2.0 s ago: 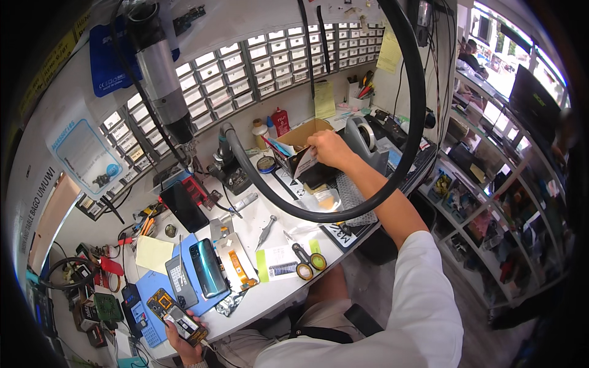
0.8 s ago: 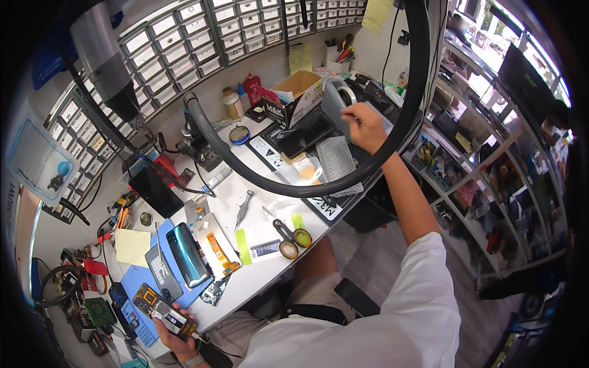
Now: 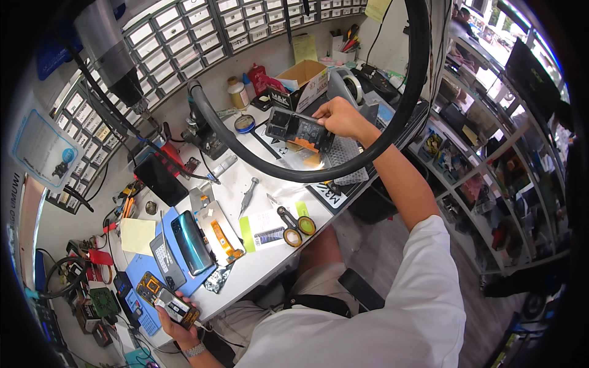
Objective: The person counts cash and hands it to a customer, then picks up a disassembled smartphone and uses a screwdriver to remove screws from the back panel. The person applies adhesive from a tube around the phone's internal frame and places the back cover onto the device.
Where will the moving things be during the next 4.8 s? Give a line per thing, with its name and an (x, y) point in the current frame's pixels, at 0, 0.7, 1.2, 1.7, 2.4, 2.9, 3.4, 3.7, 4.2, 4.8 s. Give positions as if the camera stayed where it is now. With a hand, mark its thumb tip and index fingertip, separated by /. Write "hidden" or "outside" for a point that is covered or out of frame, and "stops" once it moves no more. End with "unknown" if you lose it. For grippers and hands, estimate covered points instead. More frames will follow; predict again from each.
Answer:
disassembled smartphone with exposed battery: (168, 300) (167, 300) (169, 298) (169, 298) (179, 304) (189, 309) (193, 310) (192, 310) (164, 302) (160, 305)
black phone housing with orange strip: (298, 130) (291, 158) stops
white and red adhesive tube: hidden hidden hidden hidden (310, 243) (195, 238) (197, 238) (197, 237) (185, 245) (174, 302)
left hand: (155, 305)/(167, 292) (153, 304)/(173, 291) (160, 303)/(169, 290) (159, 301)/(168, 286) (169, 303)/(181, 290) (183, 308)/(190, 296) (186, 309)/(192, 295) (186, 310)/(191, 296) (159, 300)/(154, 299) (168, 303)/(179, 287)
right hand: (320, 123)/(314, 118) (370, 118)/(366, 114) (408, 97)/(411, 90) (430, 97)/(439, 98) (368, 192)/(315, 236) (193, 192)/(193, 229) (192, 191)/(193, 228) (192, 191)/(192, 227) (194, 217)/(179, 236) (214, 298)/(188, 304)

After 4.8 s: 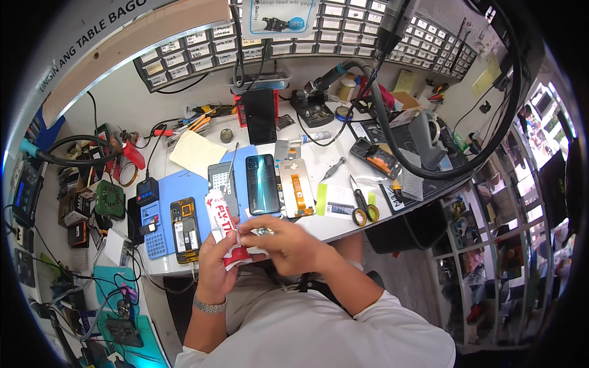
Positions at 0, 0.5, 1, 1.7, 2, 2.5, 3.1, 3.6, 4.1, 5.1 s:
white and red adhesive tube: (226, 230) (237, 232) (231, 225) (257, 218) (262, 222) (268, 221) stops
black hot air gun with hose: (327, 80) (329, 76) (337, 66) (390, 199) (359, 199) (389, 205) (368, 199) (357, 196) (358, 196) (362, 198)
left hand: (219, 228)/(234, 218) (249, 244)/(245, 225) (246, 239)/(241, 225) (267, 241)/(264, 223) (267, 247)/(266, 229) (267, 234)/(258, 209) (271, 247)/(278, 225) (271, 245)/(275, 229) stops
right hand: (274, 241)/(251, 235) (324, 74)/(339, 72) (330, 65)/(341, 63) (447, 212)/(430, 199) (401, 192)/(395, 189) (394, 191)/(396, 189) (415, 189)/(412, 187) (401, 187)/(401, 185) (402, 187)/(398, 185) (403, 189)/(403, 186)

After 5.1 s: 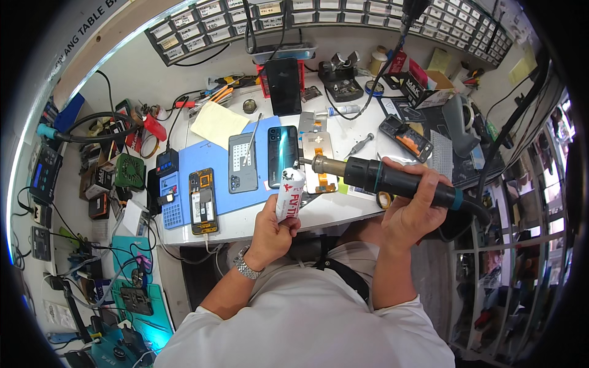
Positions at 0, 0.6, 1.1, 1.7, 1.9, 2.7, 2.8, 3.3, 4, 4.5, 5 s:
white and red adhesive tube: (290, 195) (287, 194) (251, 192) (230, 203) (236, 198) (247, 194) stops
black hot air gun with hose: (385, 178) (396, 180) (401, 57) (350, 55) stops
left hand: (288, 222)/(294, 204) (288, 220)/(291, 203) (264, 206)/(263, 192) (238, 214)/(240, 200) (254, 216)/(247, 199) (264, 214)/(255, 195) stops
right hand: (432, 174)/(431, 170) (448, 178)/(443, 175) (410, 48)/(417, 54) (362, 62)/(379, 56) (410, 109)/(415, 108) (271, 95)/(308, 83) (272, 94)/(308, 82) (306, 96)/(318, 78) (307, 113)/(300, 101) (308, 118)/(300, 104) (308, 118)/(301, 105)

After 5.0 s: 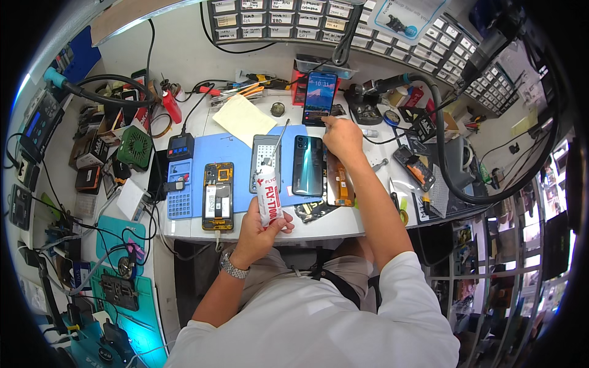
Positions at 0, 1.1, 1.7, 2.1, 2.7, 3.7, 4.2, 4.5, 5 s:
disassembled smartphone with exposed battery: (218, 196) (218, 196) (218, 196) (218, 196) (218, 196) (214, 191) (256, 218) (268, 224) (271, 226)
white and red adhesive tube: (268, 197) (268, 200) (268, 197) (268, 197) (288, 206) (336, 177) (361, 170) (343, 170) (334, 172)
left hand: (282, 220)/(277, 200) (282, 223)/(276, 202) (282, 220)/(276, 199) (283, 219)/(277, 200) (277, 225)/(291, 215) (223, 201)/(204, 196) (251, 216)/(264, 199) (239, 210)/(280, 206) (245, 211)/(285, 210)
right hand: (331, 134)/(325, 119) (329, 128)/(325, 113) (319, 125)/(312, 114) (333, 117)/(329, 106) (290, 220)/(276, 211) (349, 169)/(348, 163) (427, 158)/(383, 168) (394, 134)/(367, 162) (381, 131)/(359, 164)

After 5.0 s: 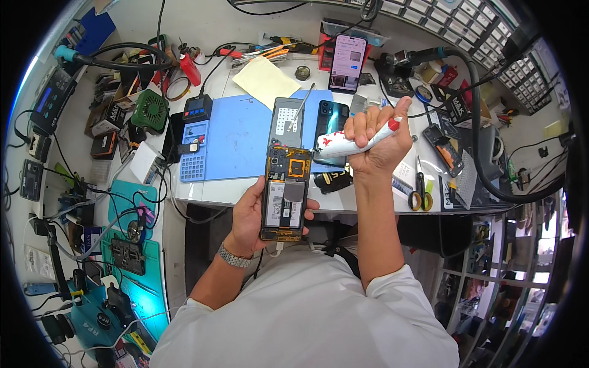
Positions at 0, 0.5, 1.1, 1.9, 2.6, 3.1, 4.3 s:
disassembled smartphone with exposed battery: (286, 194) (287, 194) (292, 197) (293, 200) (296, 203) (287, 197) (282, 185)
white and red adhesive tube: (359, 141) (357, 142) (356, 144) (356, 148) (350, 150) (362, 149) (356, 160)
left hand: (259, 176)/(302, 178) (261, 177)/(303, 177) (266, 179)/(309, 184) (271, 180)/(313, 186) (273, 183)/(315, 188) (260, 179)/(305, 182) (255, 165)/(303, 164)
right hand: (413, 102)/(387, 135) (412, 102)/(386, 137) (409, 100)/(385, 139) (411, 103)/(383, 140) (403, 103)/(376, 141) (416, 107)/(390, 144) (409, 118)/(384, 155)

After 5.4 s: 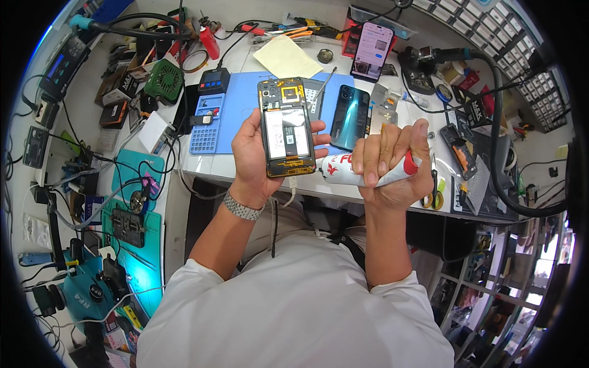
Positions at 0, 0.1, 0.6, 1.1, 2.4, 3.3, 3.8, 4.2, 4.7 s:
disassembled smartphone with exposed battery: (286, 127) (287, 127) (291, 132) (287, 129) (303, 134) (315, 139) (320, 144) (326, 154) (327, 160)
white and red adhesive tube: (370, 169) (370, 170) (373, 162) (370, 169) (352, 175) (349, 174) (352, 172) (359, 161) (367, 155)
left hand: (258, 110)/(304, 102) (258, 110)/(304, 102) (261, 113)/(308, 107) (257, 112)/(305, 105) (263, 111)/(317, 111) (263, 112)/(330, 119) (267, 115)/(334, 125) (276, 119)/(341, 134) (280, 122)/(347, 142)
right hand: (431, 128)/(399, 166) (431, 128)/(399, 166) (434, 121)/(402, 161) (429, 124)/(400, 166) (411, 120)/(383, 166) (404, 116)/(382, 166) (404, 117)/(384, 162) (414, 111)/(391, 155) (423, 106)/(399, 149)

